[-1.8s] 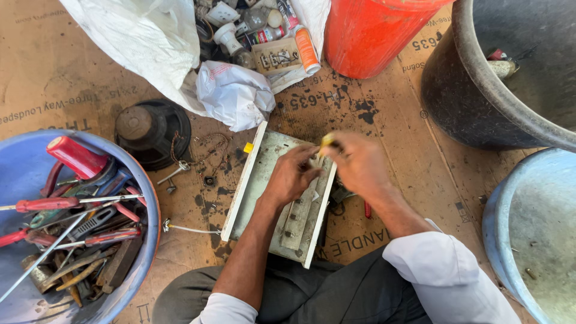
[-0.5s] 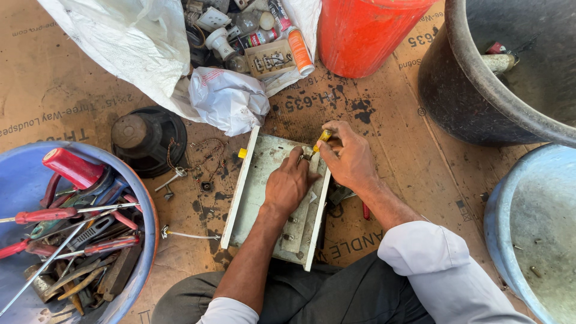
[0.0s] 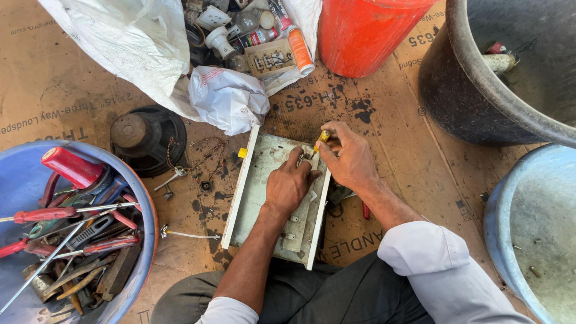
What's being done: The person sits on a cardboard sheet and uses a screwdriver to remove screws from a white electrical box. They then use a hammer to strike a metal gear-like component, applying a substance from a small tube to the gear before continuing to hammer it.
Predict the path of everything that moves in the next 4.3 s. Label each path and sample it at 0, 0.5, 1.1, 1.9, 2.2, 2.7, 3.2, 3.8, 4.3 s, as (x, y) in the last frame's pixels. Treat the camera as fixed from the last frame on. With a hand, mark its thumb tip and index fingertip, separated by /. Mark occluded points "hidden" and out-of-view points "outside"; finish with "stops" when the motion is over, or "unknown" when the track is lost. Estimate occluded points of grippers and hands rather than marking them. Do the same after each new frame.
small yellow screwdriver: (321, 141) (324, 142) (322, 143) (313, 150) (310, 153) (318, 152) hidden hidden hidden
left hand: (318, 174)/(304, 171) (304, 165)/(309, 152) (306, 165)/(310, 152) (302, 153)/(301, 139) (301, 162)/(301, 153) (298, 163)/(300, 151) (300, 162)/(298, 160) (302, 165)/(305, 154) (315, 164)/(318, 162)
right hand: (320, 144)/(325, 128) (316, 145)/(327, 136) (316, 149)/(322, 135) (324, 147)/(328, 146) (326, 153)/(329, 153) (318, 156)/(327, 148) (324, 157)/(328, 153) (325, 166)/(328, 161) (299, 153)/(296, 132)

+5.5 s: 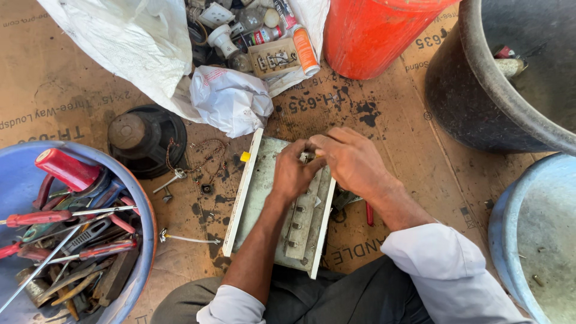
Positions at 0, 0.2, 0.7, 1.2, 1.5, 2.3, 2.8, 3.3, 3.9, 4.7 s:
white electrical box with yellow knobs: (280, 202) (282, 203) (282, 203) (282, 203) (284, 203) (282, 203) (282, 203) (284, 203) (283, 201) (295, 190)
small yellow screwdriver: (318, 154) (319, 153) (321, 152) (322, 151) (337, 145) hidden hidden hidden (362, 196) (362, 196)
left hand: (323, 159)/(317, 152) (322, 159)/(324, 149) (329, 158)/(327, 143) (324, 157)/(322, 147) (319, 161)/(314, 148) (307, 168)/(305, 166) (308, 165)/(306, 164) (309, 164)/(305, 164) (297, 154)/(301, 156) (246, 201)/(248, 202)
right hand: (323, 151)/(315, 137) (334, 159)/(314, 147) (334, 157)/(316, 134) (324, 159)/(316, 138) (357, 130)/(346, 115) (323, 168)/(326, 160) (325, 165)/(325, 161) (327, 160)/(328, 159) (324, 158)/(322, 143) (345, 170)/(344, 155)

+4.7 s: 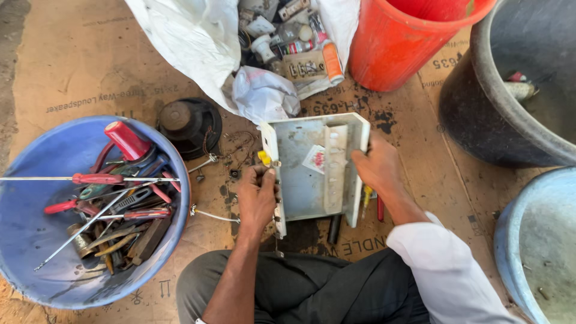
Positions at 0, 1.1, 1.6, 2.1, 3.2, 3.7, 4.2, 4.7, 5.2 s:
white electrical box with yellow knobs: (313, 169) (307, 161) (311, 165) (313, 157) (307, 143) (311, 144) (324, 144) stops
small yellow screwdriver: (367, 193) (367, 193) (381, 173) (351, 161) (314, 199) (321, 210) (318, 206) (320, 206) (319, 201)
left hand: (271, 174)/(273, 176) (281, 184)/(301, 166) (282, 188)/(284, 175) (270, 196)/(276, 181) (280, 190)/(284, 178) (284, 194)/(287, 184) (292, 199)/(298, 187) stops
right hand: (358, 156)/(358, 144) (327, 196)/(347, 174) (367, 172)/(367, 177) (358, 174)/(348, 167) (322, 200)/(312, 199) (324, 203)/(312, 211) (326, 208)/(316, 211) (325, 209)/(318, 208) (329, 213)/(324, 195)

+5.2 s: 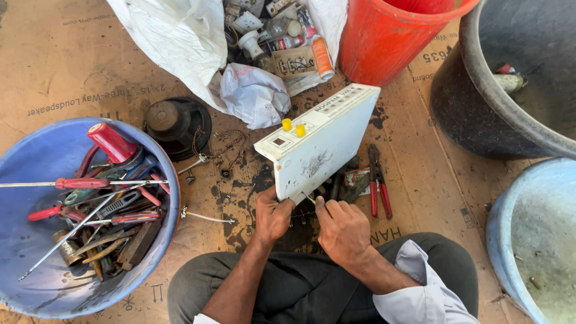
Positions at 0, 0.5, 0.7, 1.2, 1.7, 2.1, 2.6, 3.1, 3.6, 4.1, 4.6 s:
white electrical box with yellow knobs: (320, 144) (323, 144) (325, 145) (327, 143) (320, 141) (328, 140) (315, 141) (302, 140) stops
small yellow screwdriver: (314, 202) (318, 205) (320, 204) (324, 199) (326, 199) (327, 198) (339, 186) (318, 184) (324, 185) stops
left hand: (288, 202)/(296, 190) (291, 201)/(298, 184) (291, 201)/(298, 180) (297, 198)/(303, 182) (297, 198)/(301, 185) (301, 198)/(305, 182) (298, 198)/(303, 185) stops
right hand: (323, 215)/(319, 196) (322, 210)/(321, 214) (325, 209)/(327, 206) (325, 205)/(336, 206) (328, 206)/(340, 187) (332, 205)/(339, 203) (334, 193)/(340, 188) (310, 185)/(315, 187) (311, 188)/(316, 186) (312, 186)/(316, 185) (313, 188)/(316, 178)

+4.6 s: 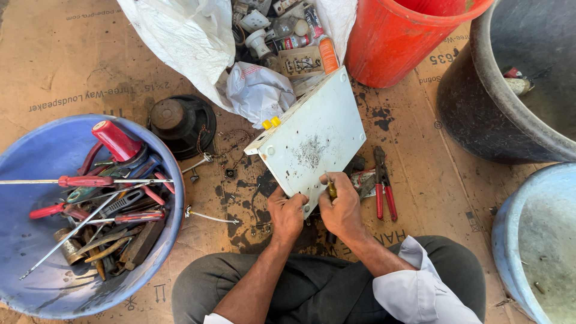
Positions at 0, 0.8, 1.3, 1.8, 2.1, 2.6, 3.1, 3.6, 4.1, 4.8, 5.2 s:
white electrical box with yellow knobs: (311, 140) (287, 147) (289, 147) (290, 147) (293, 147) (303, 151) (304, 153) (311, 153) stops
small yellow screwdriver: (330, 188) (357, 182) (355, 177) (355, 177) (356, 178) (353, 179) (355, 179) (357, 180) (354, 173) (362, 181) (354, 172)
left hand: (302, 197)/(304, 186) (251, 178)/(252, 164) (260, 163)/(248, 150) (262, 162)/(248, 149) (265, 164)/(251, 150) (276, 170)/(266, 154) (278, 171)/(268, 154) (286, 173)/(277, 157) (288, 173)/(279, 157) stops
right hand: (318, 190)/(322, 179) (354, 181)/(351, 166) (352, 184)/(351, 167) (352, 184)/(351, 167) (353, 186)/(352, 169) (356, 184)/(349, 170) (364, 200)/(356, 170) (357, 184)/(366, 173) (362, 186)/(362, 182) (357, 188)/(364, 183) (363, 187)/(363, 180)

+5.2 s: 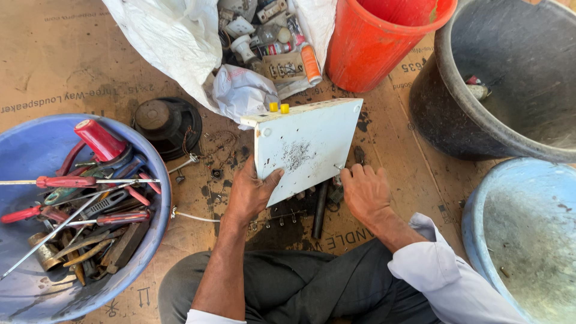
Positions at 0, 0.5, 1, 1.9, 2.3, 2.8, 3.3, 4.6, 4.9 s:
white electrical box with yellow knobs: (305, 148) (307, 148) (309, 148) (290, 147) (287, 146) (286, 145) (289, 145) (285, 150) (290, 151)
small yellow screwdriver: (341, 169) (350, 174) (353, 173) (342, 157) (344, 154) (343, 153) (343, 154) (343, 148) (342, 148)
left hand: (281, 171)/(273, 155) (282, 171)/(274, 158) (283, 172)/(274, 156) (271, 168)/(260, 154) (268, 167)/(257, 155) (269, 166)/(259, 154) (270, 167)/(260, 155) (275, 180)/(265, 161) (282, 186)/(275, 165)
right hand: (350, 183)/(350, 177) (352, 188)/(360, 176) (355, 181)/(364, 171) (335, 157)/(340, 157) (335, 156)/(342, 156) (336, 155)/(342, 156) (336, 153)/(342, 153) stops

